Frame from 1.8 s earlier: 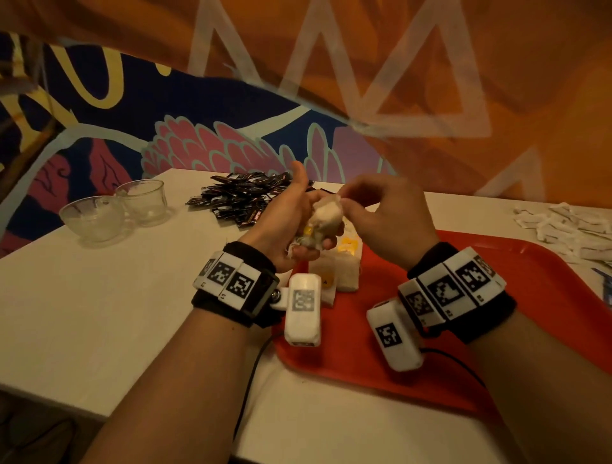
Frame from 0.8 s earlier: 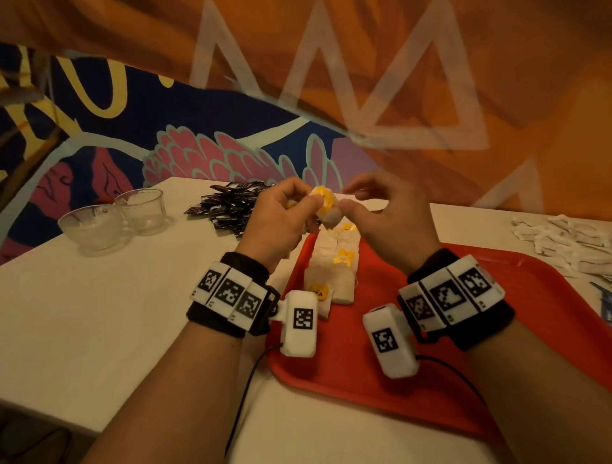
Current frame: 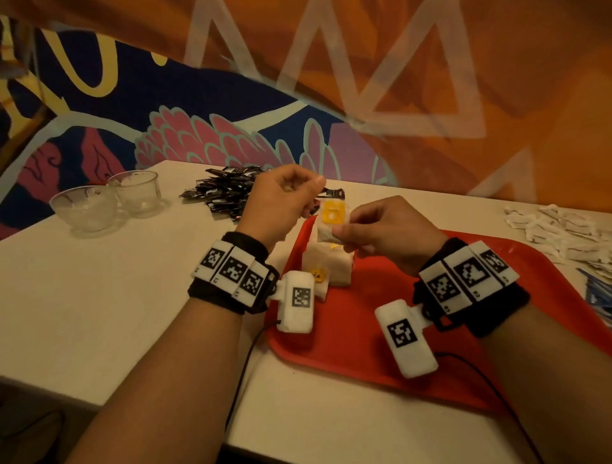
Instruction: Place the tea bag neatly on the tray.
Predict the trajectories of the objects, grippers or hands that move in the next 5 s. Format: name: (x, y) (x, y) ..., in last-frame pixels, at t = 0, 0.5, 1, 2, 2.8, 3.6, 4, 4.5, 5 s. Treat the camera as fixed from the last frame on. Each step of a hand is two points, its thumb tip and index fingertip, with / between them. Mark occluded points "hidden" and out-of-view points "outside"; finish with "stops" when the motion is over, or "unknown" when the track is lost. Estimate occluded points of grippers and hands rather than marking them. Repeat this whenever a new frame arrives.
white tea bag with yellow tag: (332, 220) (340, 285) stops
white tea bag with yellow tag: hidden hidden hidden (311, 217) (327, 191) (313, 278) (311, 292) (317, 294) (317, 294)
white tea bag: hidden hidden hidden hidden hidden hidden hidden (289, 218) (312, 208)
left hand: (320, 177)/(321, 183) (307, 175)/(307, 184) (306, 176)/(306, 186) (311, 162)/(337, 191) (316, 175)/(320, 176) (293, 176)/(298, 183) (289, 173)/(293, 181) (291, 188)/(304, 186) (299, 207)/(312, 180)
right hand: (332, 228)/(337, 238) (349, 291)/(354, 295) (344, 286)/(352, 282) (308, 209)/(315, 216) (323, 194)/(327, 195) (317, 292)/(327, 294) (314, 303)/(318, 308) (317, 252)/(323, 245) (317, 204)/(320, 201)

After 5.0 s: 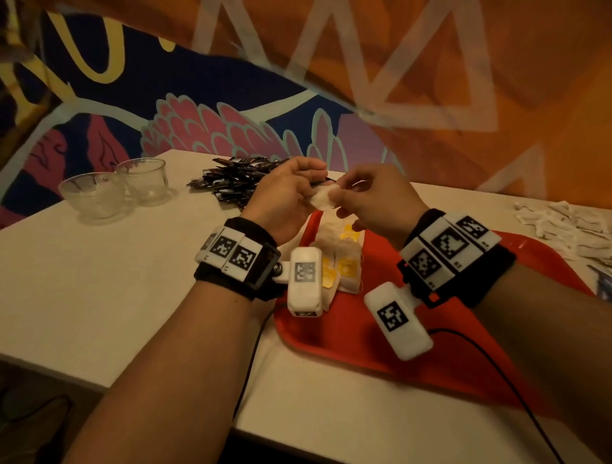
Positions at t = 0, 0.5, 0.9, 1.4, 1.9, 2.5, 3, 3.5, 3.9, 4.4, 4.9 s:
white tea bag with yellow tag: (328, 283) (328, 283) (328, 283) (328, 283) (328, 283) (324, 294) (322, 291) (316, 292) (316, 293) (306, 296) (306, 296)
white tea bag: (323, 197) (329, 191) (334, 186) (353, 266) (356, 292) (347, 295) (348, 298) (335, 301) stops
left hand: (310, 195)/(324, 168) (343, 173)/(342, 170) (333, 168)/(334, 169) (317, 163)/(319, 164) (320, 242)/(319, 238) (314, 298)/(322, 293) (314, 302)/(318, 289) (308, 299)/(310, 290) (314, 296)/(311, 285) (310, 278)/(309, 273) (294, 267)/(295, 253)
right hand: (329, 192)/(332, 189) (353, 172)/(346, 171) (336, 193)/(340, 196) (356, 272)/(363, 267) (355, 296)/(356, 293) (344, 289)/(355, 286) (349, 285)/(363, 284) (352, 294)/(356, 302) (365, 287)/(363, 291) (372, 270)/(366, 267) (373, 288)/(391, 260)

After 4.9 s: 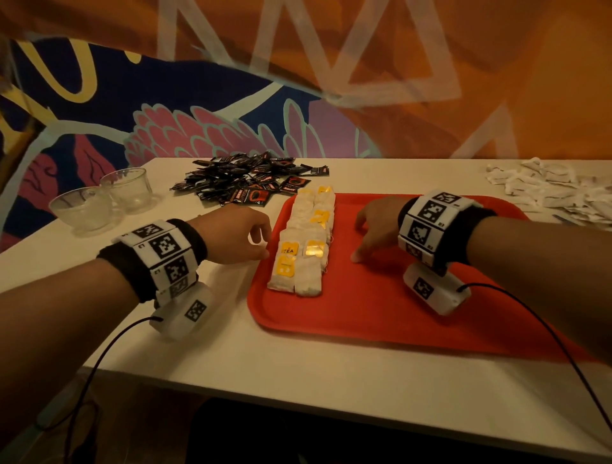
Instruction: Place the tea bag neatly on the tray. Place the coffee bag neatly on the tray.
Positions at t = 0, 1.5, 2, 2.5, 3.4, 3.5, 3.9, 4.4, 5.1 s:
bunch of black coffee sachets: (239, 189) (258, 186) (251, 186) (247, 191) (225, 209) (220, 212) (219, 223) (225, 210) (228, 174)
left hand: (270, 251)/(272, 238) (253, 195)/(237, 173) (252, 198)/(243, 182) (257, 197)/(232, 181) (223, 197)/(203, 183) (213, 195)/(181, 193) (229, 208)/(210, 212) (221, 210)/(209, 211) (225, 190)/(230, 165)
right hand: (345, 260)/(363, 234) (348, 260)/(354, 229) (349, 261)/(353, 228) (348, 261)/(353, 227) (252, 198)/(260, 192) (239, 202)/(247, 197) (231, 214)/(233, 215) (242, 195)/(233, 196) (212, 158)/(226, 162)

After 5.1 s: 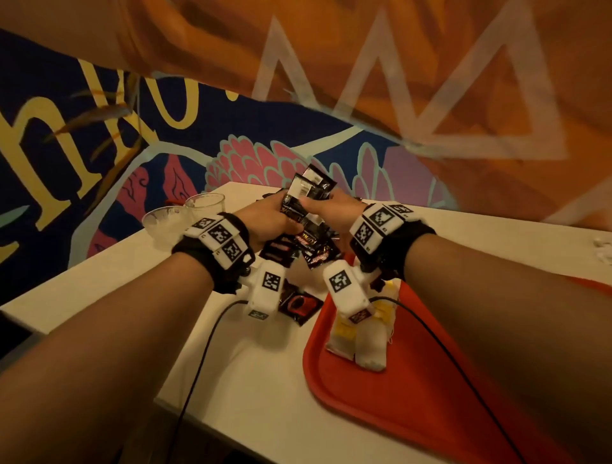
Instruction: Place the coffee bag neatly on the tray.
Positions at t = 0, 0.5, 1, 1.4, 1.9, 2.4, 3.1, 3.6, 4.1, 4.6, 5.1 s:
bunch of black coffee sachets: (308, 216) (379, 199) (446, 204) (468, 205) (490, 244) (480, 236) (462, 233) (454, 243) (454, 253) (465, 245) (464, 239)
left hand: (301, 230)/(308, 206) (382, 202)/(378, 180) (445, 212)/(450, 185) (478, 207)/(473, 181) (490, 250)/(499, 211) (476, 235)/(482, 200) (465, 241)/(470, 210) (468, 238)/(460, 210) (484, 234)/(492, 227) (484, 240)/(491, 235) (489, 243)/(496, 232)
right hand: (294, 198)/(304, 202) (373, 186)/(379, 181) (438, 192)/(441, 181) (456, 183)/(454, 176) (516, 199)/(503, 187) (498, 202)/(486, 199) (434, 292)/(444, 208) (441, 284)/(444, 211) (438, 271)/(443, 221) (447, 304)/(451, 219) (431, 308)/(456, 225)

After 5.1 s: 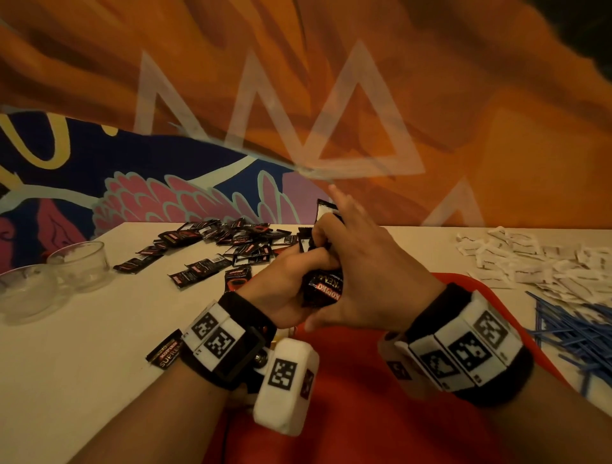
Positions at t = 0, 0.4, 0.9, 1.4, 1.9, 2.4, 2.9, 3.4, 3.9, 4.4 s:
bunch of black coffee sachets: (323, 265) (327, 253) (335, 247) (331, 264) (315, 265) (304, 274) (299, 276) (331, 246) (319, 261) (314, 258)
black and red coffee sachet: (165, 350) (165, 350) (165, 350) (165, 350) (173, 356) (180, 361) (234, 306) (308, 225) hidden hidden
left hand: (345, 265)/(349, 253) (296, 204)/(359, 222) (331, 224)/(358, 228) (349, 243)/(364, 237) (304, 238)/(321, 244) (186, 347)/(166, 334) (236, 274)/(244, 267) (309, 217)/(333, 219) (315, 212)/(356, 223) (323, 269)/(344, 246)
right hand: (301, 339)/(316, 252) (309, 303)/(318, 245) (310, 290)/(307, 214) (312, 311)/(301, 238) (304, 307)/(294, 242) (298, 320)/(281, 259) (290, 325)/(273, 259) (320, 281)/(303, 213) (307, 300)/(290, 209) (303, 317)/(309, 186)

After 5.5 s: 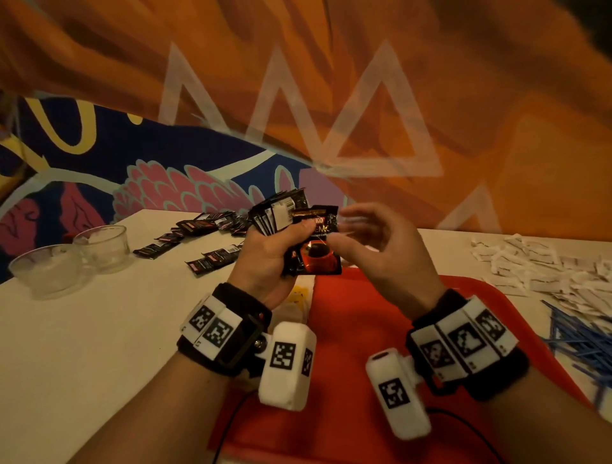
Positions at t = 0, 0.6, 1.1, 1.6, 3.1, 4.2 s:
bunch of black coffee sachets: (283, 222) (263, 229) (255, 231) (258, 233) (274, 234) (267, 235)
black and red coffee sachet: (315, 241) (336, 241) (332, 267) (328, 267) (319, 277) (319, 277)
black and red coffee sachet: hidden (272, 241) (264, 243) (267, 245) (313, 243) (371, 266)
left hand: (313, 225)/(315, 214) (278, 215)/(285, 218) (268, 217)/(275, 217) (272, 220)/(283, 223) (303, 231)/(304, 222) (283, 218)/(285, 219)
right hand: (328, 239)/(337, 218) (347, 246)/(349, 246) (334, 269)/(350, 266) (336, 270)/(350, 266) (327, 239)/(332, 229) (376, 271)/(387, 267)

